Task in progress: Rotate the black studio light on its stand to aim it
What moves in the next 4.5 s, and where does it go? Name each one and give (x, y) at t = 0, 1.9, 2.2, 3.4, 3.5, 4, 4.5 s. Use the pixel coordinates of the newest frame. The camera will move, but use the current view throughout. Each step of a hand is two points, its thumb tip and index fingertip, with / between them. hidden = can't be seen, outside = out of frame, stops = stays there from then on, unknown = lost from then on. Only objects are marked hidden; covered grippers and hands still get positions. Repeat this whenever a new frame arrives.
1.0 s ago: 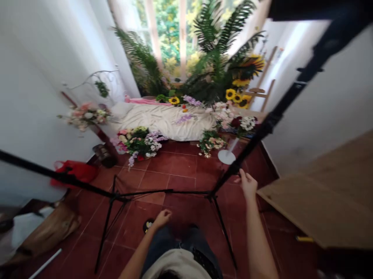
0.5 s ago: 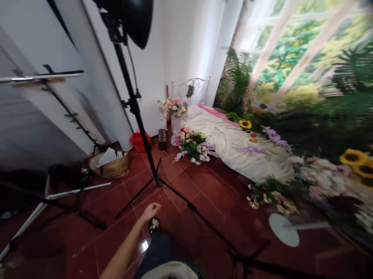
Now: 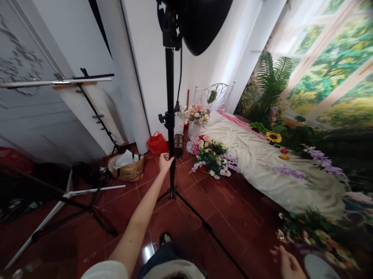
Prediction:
black dome-shaded lamp on stand: (198, 19) (198, 38) (198, 36) (194, 39) (187, 36) (194, 55) (196, 97)
left hand: (174, 158)/(170, 156) (176, 150)/(174, 154) (176, 150)/(174, 154) (177, 152)/(174, 153) (177, 156)/(174, 155) (175, 163)/(174, 159) (177, 159)/(175, 159)
right hand: (269, 241)/(266, 244) (170, 153)/(172, 150) (178, 157)/(176, 156) (163, 121)/(165, 119) (163, 121)/(165, 117) (166, 136)/(167, 133) (166, 150)/(166, 146)

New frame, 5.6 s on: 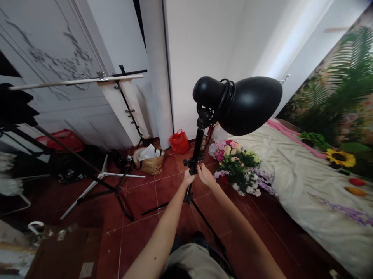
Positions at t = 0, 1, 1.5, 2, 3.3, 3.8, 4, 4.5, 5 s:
black dome-shaded lamp on stand: (239, 102) (244, 102) (249, 101) (247, 96) hidden hidden hidden hidden hidden
left hand: (199, 174)/(196, 172) (196, 176)/(195, 173) (195, 176)/(195, 173) (196, 174)/(194, 170) outside unknown

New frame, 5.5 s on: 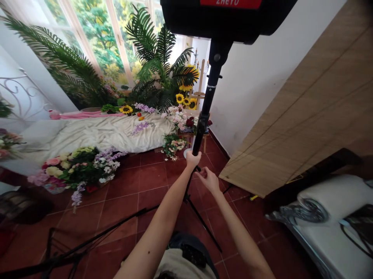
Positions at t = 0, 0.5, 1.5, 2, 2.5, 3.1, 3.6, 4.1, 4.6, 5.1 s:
black ZHEYU studio light on stand: (224, 17) (225, 18) (223, 46) (210, 90) (209, 91) (207, 91) (206, 90) (208, 92) stops
left hand: (200, 153)/(198, 156) (201, 153)/(198, 157) (201, 164)/(198, 159) (198, 164)/(196, 162) (200, 164)/(197, 162) (201, 163)/(198, 163) (201, 162)/(198, 162) (201, 163)/(198, 162) (201, 163)/(197, 162) (199, 160)/(197, 162)
right hand: (198, 172)/(201, 173) (200, 171)/(199, 169) (190, 134)/(195, 134) (189, 150)/(192, 148) (189, 153)/(193, 149) (196, 182)/(195, 174) (198, 176)/(200, 167) (202, 175)/(203, 168) (200, 173)/(200, 167) (198, 169)/(200, 173)

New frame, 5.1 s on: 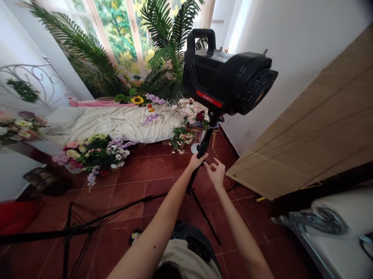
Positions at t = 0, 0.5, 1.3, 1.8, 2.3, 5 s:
left hand: (207, 155)/(205, 157) (207, 155)/(204, 158) (188, 179)/(187, 177) (106, 278)/outside unknown
right hand: (206, 164)/(208, 168) (208, 163)/(205, 167) (206, 165)/(209, 165) (202, 178)/(208, 183) unknown

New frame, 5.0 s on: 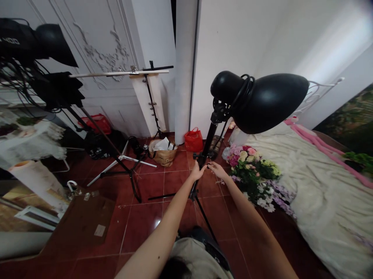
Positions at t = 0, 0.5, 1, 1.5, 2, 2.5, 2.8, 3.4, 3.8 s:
black dome-shaded lamp on stand: (259, 99) (258, 98) (249, 87) (297, 12) outside outside outside outside outside
left hand: (207, 166)/(202, 160) (206, 167)/(202, 158) (204, 167)/(203, 163) (208, 159)/(206, 160) (210, 154)/(207, 158) (210, 154)/(207, 159) (210, 155)/(207, 158) (210, 156)/(208, 159) (209, 159)/(207, 161)
right hand: (208, 166)/(207, 166) (199, 162)/(204, 152) (197, 158)/(199, 158) (202, 132)/(205, 133) (211, 163)/(214, 155) (204, 176)/(205, 169) (207, 166)/(206, 162) (208, 158)/(207, 160) (204, 155)/(204, 155)

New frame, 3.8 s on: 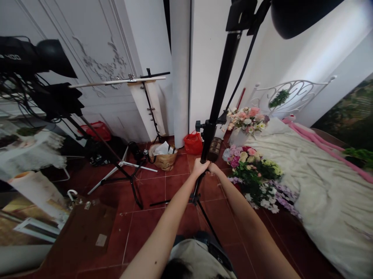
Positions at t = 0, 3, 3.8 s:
left hand: (209, 163)/(208, 165) (237, 239)/(226, 220) unknown
right hand: (204, 159)/(204, 159) outside unknown

